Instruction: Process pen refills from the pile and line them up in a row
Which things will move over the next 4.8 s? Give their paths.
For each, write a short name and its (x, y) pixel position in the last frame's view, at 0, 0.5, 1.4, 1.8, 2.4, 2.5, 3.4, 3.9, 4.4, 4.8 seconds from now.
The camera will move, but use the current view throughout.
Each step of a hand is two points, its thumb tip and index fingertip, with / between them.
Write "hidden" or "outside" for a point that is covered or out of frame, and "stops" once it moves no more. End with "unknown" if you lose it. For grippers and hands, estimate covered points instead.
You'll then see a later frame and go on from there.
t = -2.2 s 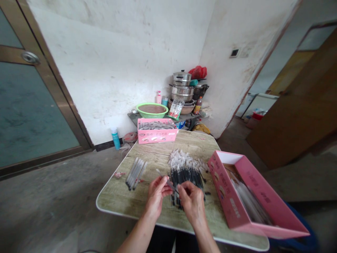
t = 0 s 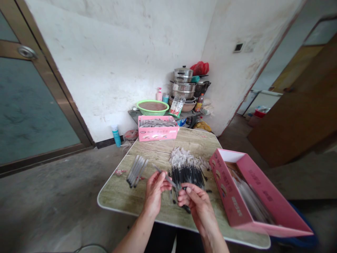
translucent pen barrel: (168, 179) (170, 179) (170, 179) (171, 179) (171, 179) (172, 180) (170, 178) (157, 176) (161, 181) (173, 192)
small black end plug: (181, 189) (184, 189) (184, 188) (185, 189) (184, 189) (186, 191) (182, 188) (163, 187) (162, 195) (166, 212)
left hand: (164, 174)/(166, 174) (169, 176)/(170, 175) (171, 178)/(172, 177) (172, 179)/(173, 178) (173, 179)/(174, 178) (173, 179)/(174, 178) (170, 175)/(171, 175) (158, 171)/(159, 169) (162, 175)/(164, 171) (176, 188)/(180, 183)
right hand: (188, 188)/(183, 185) (187, 191)/(184, 186) (186, 190)/(184, 188) (189, 188)/(184, 194) (187, 189)/(184, 196) (189, 188)/(184, 197) (186, 187)/(184, 194) (179, 183)/(175, 184) (168, 174)/(168, 175) (190, 170)/(185, 171)

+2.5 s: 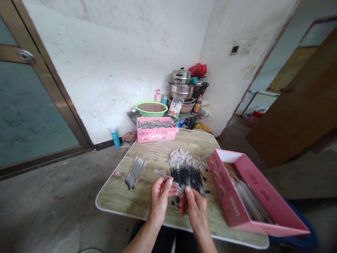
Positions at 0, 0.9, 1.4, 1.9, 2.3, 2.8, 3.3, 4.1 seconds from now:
translucent pen barrel: (170, 181) (168, 179) (155, 177) (159, 182) (171, 192) (176, 196) (177, 192) (177, 186)
translucent pen cap: hidden hidden hidden hidden (185, 172) (188, 177) (184, 182) (186, 176)
small black end plug: (184, 191) (180, 189) (161, 188) (160, 197) (164, 213) (165, 215) hidden hidden
left hand: (171, 180)/(172, 179) (168, 176)/(169, 176) (156, 172)/(157, 170) (160, 176)/(163, 172) (174, 188)/(178, 184) (180, 193)/(185, 192) unknown
right hand: (187, 188)/(182, 197) (183, 187)/(182, 195) (177, 183)/(174, 185) (167, 175)/(166, 176) (188, 170)/(183, 171) (192, 175)/(187, 175) (188, 174)/(186, 184) (193, 173)/(187, 176)

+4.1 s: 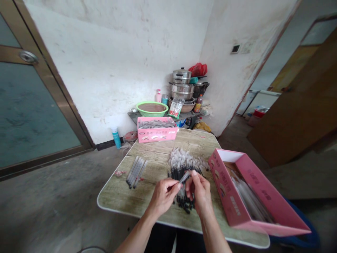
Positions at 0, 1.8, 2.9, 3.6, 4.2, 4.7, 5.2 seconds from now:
translucent pen barrel: hidden hidden (188, 182) (167, 182) (161, 178) (160, 178) (170, 184)
left hand: (180, 185)/(181, 194) (153, 173)/(154, 166) (180, 184)/(183, 182) (167, 177)/(169, 181) (159, 173)/(163, 176) (158, 173)/(162, 176) (169, 179)/(172, 184)
right hand: (194, 173)/(187, 176) (242, 195)/(239, 196) (196, 190)/(195, 193) (190, 177)/(189, 179) (188, 205)/(190, 214) (189, 213)/(189, 219) (182, 197)/(180, 197)

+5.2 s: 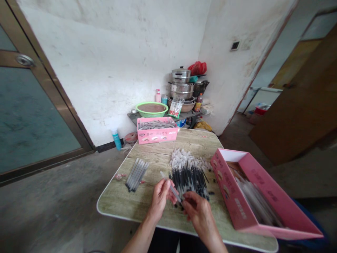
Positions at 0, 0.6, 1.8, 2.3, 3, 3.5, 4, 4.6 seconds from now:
translucent pen barrel: (171, 187) (165, 183) (164, 181) (167, 180) (175, 197) (178, 200) (177, 201) (178, 204)
translucent pen cap: hidden hidden (187, 174) (186, 190) (190, 178) (189, 178) (184, 178) (184, 179)
left hand: (170, 181)/(173, 186) (164, 177)/(168, 181) (164, 176)/(167, 180) (165, 177)/(168, 178) (178, 187)/(184, 196) (182, 190)/(190, 201) (181, 189)/(186, 197) (182, 189)/(188, 196)
right hand: (185, 200)/(182, 200) (191, 183)/(188, 185) (192, 174)/(192, 175) (192, 191)/(192, 193) (195, 177)/(195, 176) (192, 176)/(191, 175) (184, 183)/(185, 175) (182, 183)/(183, 177)

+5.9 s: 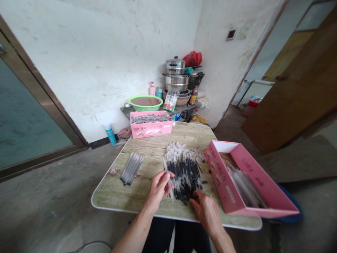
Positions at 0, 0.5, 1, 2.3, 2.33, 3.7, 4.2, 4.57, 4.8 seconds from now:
translucent pen cap: (165, 165) (165, 165) (163, 164) (159, 164) (159, 164) (156, 167) stops
small black end plug: hidden hidden (192, 192) (181, 194) (181, 194) (183, 191) stops
right hand: (195, 199)/(194, 200) (196, 197)/(194, 201) (195, 192)/(192, 191) (183, 194)/(182, 194) (183, 194)/(182, 194) (186, 188)/(182, 193) (186, 187)/(182, 196) (185, 189)/(181, 196) (184, 190)/(182, 194)

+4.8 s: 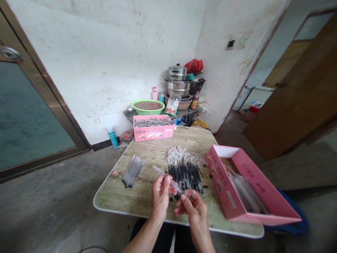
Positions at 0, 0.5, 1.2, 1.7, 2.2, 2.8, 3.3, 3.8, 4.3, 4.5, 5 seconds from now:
translucent pen barrel: (170, 181) (170, 180) (173, 182) (174, 184) (167, 187) (168, 187) (171, 188) (170, 188) (173, 185) (177, 182) hidden
translucent pen cap: (156, 169) (158, 168) (162, 168) (168, 172) (162, 174) (164, 176) (167, 177) (165, 178) (168, 175) (173, 172) hidden
left hand: (170, 177)/(172, 179) (171, 177)/(173, 179) (173, 178)/(176, 180) (159, 168)/(170, 167) (161, 170)/(166, 170) (162, 171)/(167, 171) (166, 172)/(171, 172) (164, 170)/(167, 172) (167, 171)/(172, 169) (177, 181)/(177, 172) (146, 172)/(148, 166)
right hand: (185, 193)/(182, 197) (186, 192)/(182, 201) (188, 191)/(181, 203) (182, 203)/(177, 202) (174, 208)/(173, 200) (174, 209)/(172, 200) (176, 201)/(169, 207) (173, 201)/(170, 198) (179, 193)/(175, 201) (181, 190)/(179, 202) (186, 199)/(183, 206)

